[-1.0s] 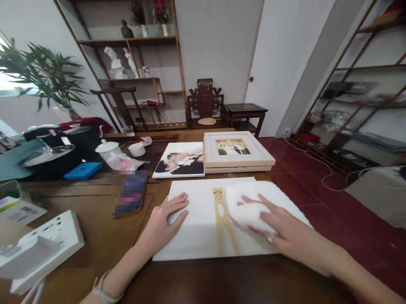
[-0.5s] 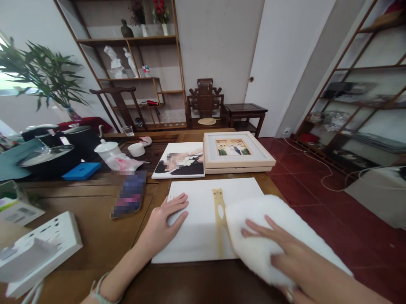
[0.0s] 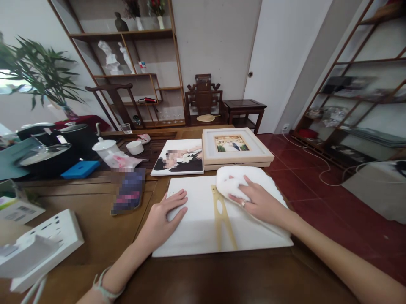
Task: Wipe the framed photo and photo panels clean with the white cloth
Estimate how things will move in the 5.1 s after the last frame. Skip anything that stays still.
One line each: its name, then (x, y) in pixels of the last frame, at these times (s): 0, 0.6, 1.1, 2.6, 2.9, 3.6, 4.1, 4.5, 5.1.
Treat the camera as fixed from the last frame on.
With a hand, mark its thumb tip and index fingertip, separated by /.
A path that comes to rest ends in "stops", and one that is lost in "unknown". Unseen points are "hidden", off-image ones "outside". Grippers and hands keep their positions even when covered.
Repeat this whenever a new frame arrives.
fluffy white cloth: (247, 191) (265, 230) (228, 190) (221, 192) (203, 201) (221, 199) (202, 188) (251, 194) (271, 225)
left hand: (187, 209)/(190, 200) (187, 209)/(190, 200) (185, 210)/(192, 196) (183, 206)/(192, 196) (172, 200)/(180, 184) (186, 208)/(191, 201) stops
right hand: (232, 198)/(230, 201) (271, 265)/(262, 257) (219, 214)/(211, 212) (212, 212)/(204, 207) (194, 236)/(185, 229) (207, 198)/(212, 204) (183, 179)/(189, 186) (237, 195)/(245, 197) (286, 263)/(276, 271)

